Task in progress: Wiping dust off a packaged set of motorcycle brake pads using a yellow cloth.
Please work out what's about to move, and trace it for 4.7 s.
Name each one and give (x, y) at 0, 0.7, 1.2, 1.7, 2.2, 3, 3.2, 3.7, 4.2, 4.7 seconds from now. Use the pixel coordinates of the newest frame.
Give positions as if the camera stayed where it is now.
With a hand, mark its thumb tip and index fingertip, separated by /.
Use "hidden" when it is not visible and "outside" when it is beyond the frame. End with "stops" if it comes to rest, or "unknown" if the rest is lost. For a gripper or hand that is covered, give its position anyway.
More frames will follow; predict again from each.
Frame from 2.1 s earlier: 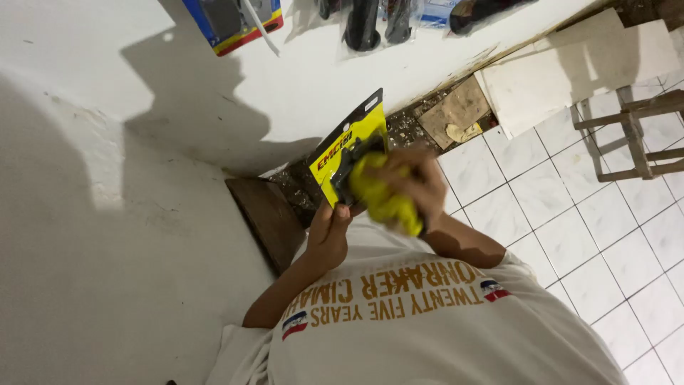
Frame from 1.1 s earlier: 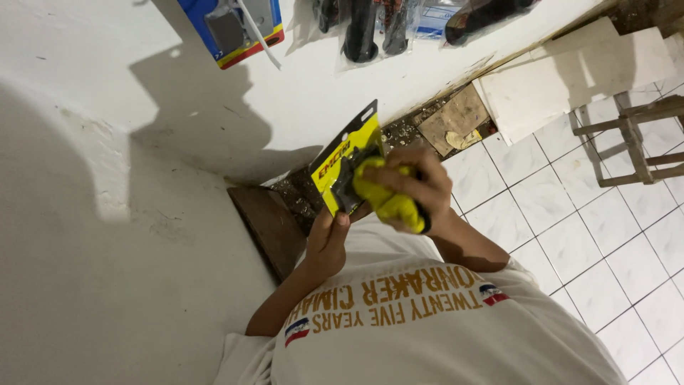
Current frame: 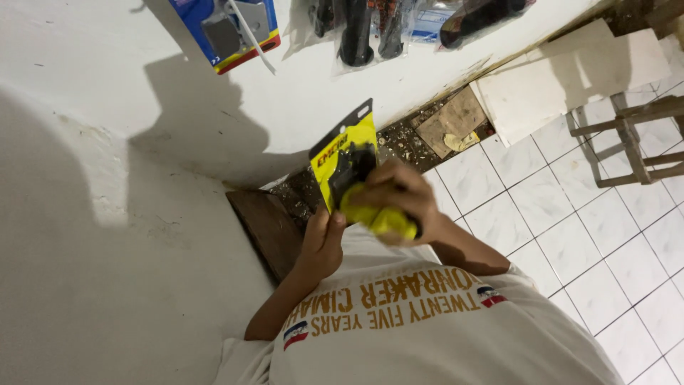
yellow and black brake pad package: (345, 158) (366, 158) (347, 159) (345, 158) (359, 155) (368, 160) (366, 158) (355, 160) (342, 157) (334, 178)
yellow cloth: (378, 212) (376, 214) (396, 176) (385, 196) (369, 218) (377, 205) (385, 206) (380, 227) (391, 197) (375, 217)
left hand: (341, 215)/(345, 205) (347, 214)/(351, 191) (342, 212)/(353, 185) (354, 222)/(356, 197) (348, 215)/(342, 175) (358, 220)/(359, 196) (356, 220)/(352, 182) (353, 224)/(352, 197) (351, 218)/(341, 179) (315, 201)/(336, 191)
right hand: (362, 230)/(356, 202) (355, 220)/(356, 190) (386, 178)/(391, 144) (373, 213)/(369, 171) (357, 226)/(348, 204) (363, 219)/(361, 186) (374, 227)/(366, 181) (365, 238)/(358, 208) (375, 216)/(372, 170) (372, 226)/(367, 208)

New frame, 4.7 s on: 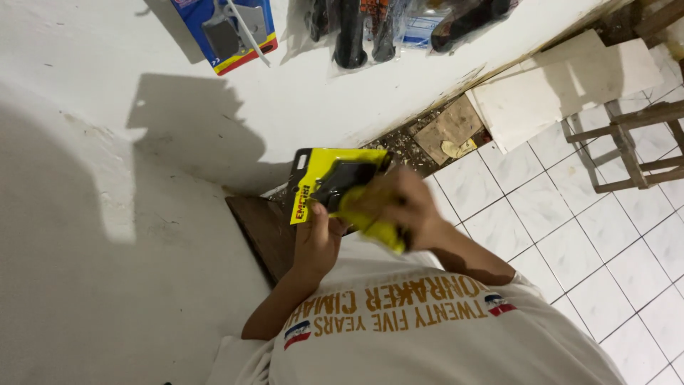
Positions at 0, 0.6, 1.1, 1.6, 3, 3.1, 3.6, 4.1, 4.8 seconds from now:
yellow and black brake pad package: (335, 183) (337, 191) (330, 194) (337, 204) (343, 187) (343, 181) (333, 204) (329, 200) (338, 194)
yellow cloth: (374, 218) (387, 196) (390, 190) (397, 187) (375, 209) (375, 204) (380, 209) (376, 200) (392, 181)
left hand: (317, 205)/(337, 196) (342, 233)/(347, 215) (326, 217)/(335, 191) (340, 228)/(349, 212) (340, 214)/(338, 179) (339, 212)/(339, 177) (337, 217)/(336, 185) (337, 215)/(335, 192) (333, 217)/(332, 191)
right hand: (371, 227)/(366, 209) (370, 206)/(376, 169) (378, 206)/(377, 162) (378, 195)/(385, 155) (352, 211)/(354, 188) (359, 211)/(354, 179) (360, 217)/(352, 183) (356, 210)/(350, 176) (375, 184)/(373, 152)

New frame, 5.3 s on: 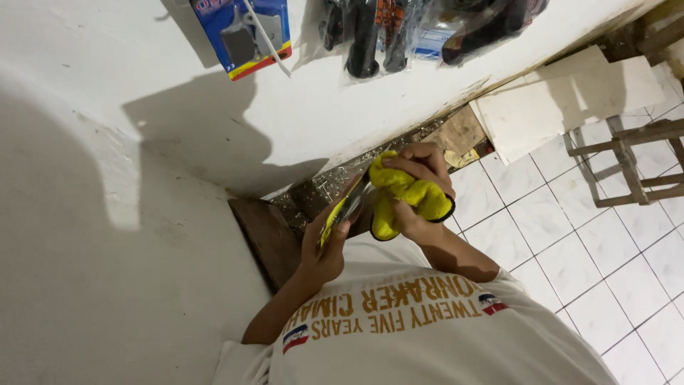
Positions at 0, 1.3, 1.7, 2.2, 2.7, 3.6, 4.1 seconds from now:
yellow and black brake pad package: (344, 209) (337, 206) (336, 200) (323, 194) (333, 194) (324, 193) (322, 182)
left hand: (343, 225)/(344, 201) (335, 223)/(350, 207) (329, 220)/(348, 207) (329, 231)/(328, 218) (328, 223)/(342, 207) (323, 219)/(322, 196) (319, 212)/(327, 200)
right hand: (390, 189)/(388, 164) (398, 209)/(388, 168) (399, 207)/(391, 172) (379, 214)/(383, 182) (392, 211)/(395, 176) (385, 205)/(391, 171) (386, 200)/(392, 168)

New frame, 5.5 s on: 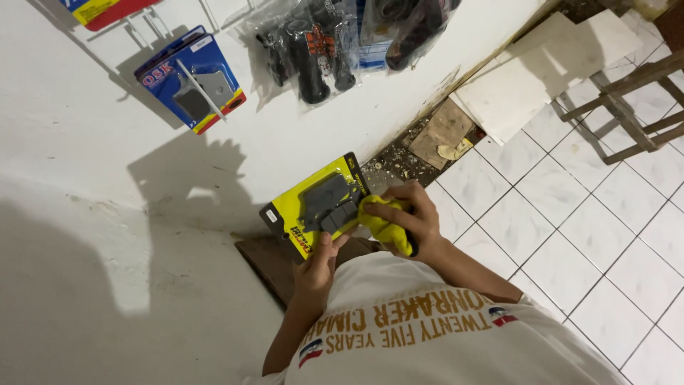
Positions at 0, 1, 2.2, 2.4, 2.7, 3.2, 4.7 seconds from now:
yellow and black brake pad package: (317, 205) (327, 207) (334, 209) (342, 215) (344, 214) (351, 215) (361, 229)
yellow cloth: (386, 225) (398, 216) (366, 245) (374, 218) (369, 232) (376, 232) (398, 230)
left hand: (326, 234)/(328, 217) (327, 248)/(325, 249) (339, 241)/(348, 245) (343, 243)/(345, 237) (346, 242)/(346, 231) (352, 242)/(355, 236) (356, 242)/(358, 212)
right hand: (370, 236)/(371, 205) (384, 223)/(383, 196) (354, 250)/(352, 225) (364, 227)/(363, 193) (364, 252)/(354, 212) (367, 244)/(358, 211) (396, 226)/(391, 201)

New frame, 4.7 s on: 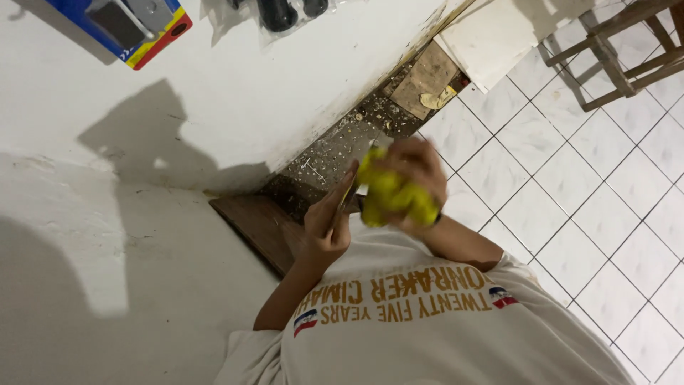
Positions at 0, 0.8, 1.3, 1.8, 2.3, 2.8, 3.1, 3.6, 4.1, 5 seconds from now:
yellow and black brake pad package: (351, 190) (346, 186) (343, 189) (340, 192) (338, 189) (339, 187) (339, 193) (337, 198) (343, 178) (341, 194)
yellow cloth: (393, 191) (395, 174) (376, 202) (386, 184) (379, 195) (391, 171) (395, 181) (379, 207) (364, 216) (389, 180)
left hand: (344, 204)/(347, 172) (338, 206)/(337, 180) (341, 207)/(339, 177) (337, 207)/(332, 182) (339, 214)/(330, 196) (337, 212)/(332, 192) (335, 215)/(330, 192) (338, 214)/(334, 187) (337, 217)/(332, 184) (338, 213)/(332, 192)
right hand: (392, 187)/(386, 158) (375, 165)/(379, 141) (372, 230)/(364, 177) (368, 177)/(371, 147) (372, 213)/(362, 164) (374, 169)/(369, 137) (375, 181)/(369, 150) (359, 223)/(356, 179) (342, 225)/(343, 197) (369, 176)/(372, 148)

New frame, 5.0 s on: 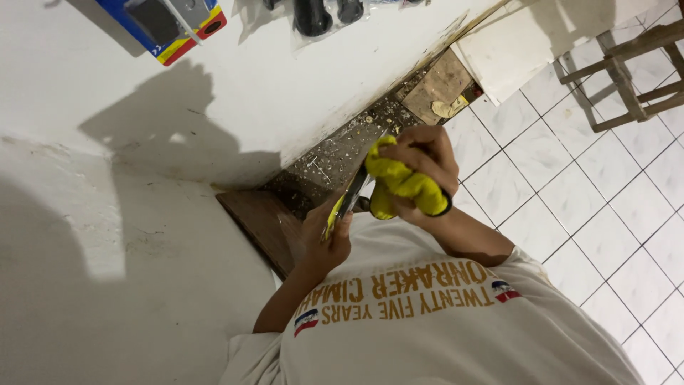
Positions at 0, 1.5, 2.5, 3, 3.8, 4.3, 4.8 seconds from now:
yellow and black brake pad package: (351, 192) (346, 190) (340, 184) (329, 179) (323, 177) stops
yellow cloth: (402, 181) (417, 174) (414, 172) (405, 178) (398, 184) (406, 169) (395, 177)
left hand: (346, 211)/(341, 189) (342, 217)/(336, 203) (341, 224)/(340, 214) (329, 212)/(326, 200) (333, 219)/(334, 202) (330, 212)/(342, 201) (336, 204)/(341, 191)
right hand: (382, 176)/(387, 148) (397, 179)/(396, 143) (397, 172)/(396, 141) (391, 186)/(391, 147) (387, 187)/(389, 156) (389, 173)/(394, 139) (381, 183)/(383, 149)

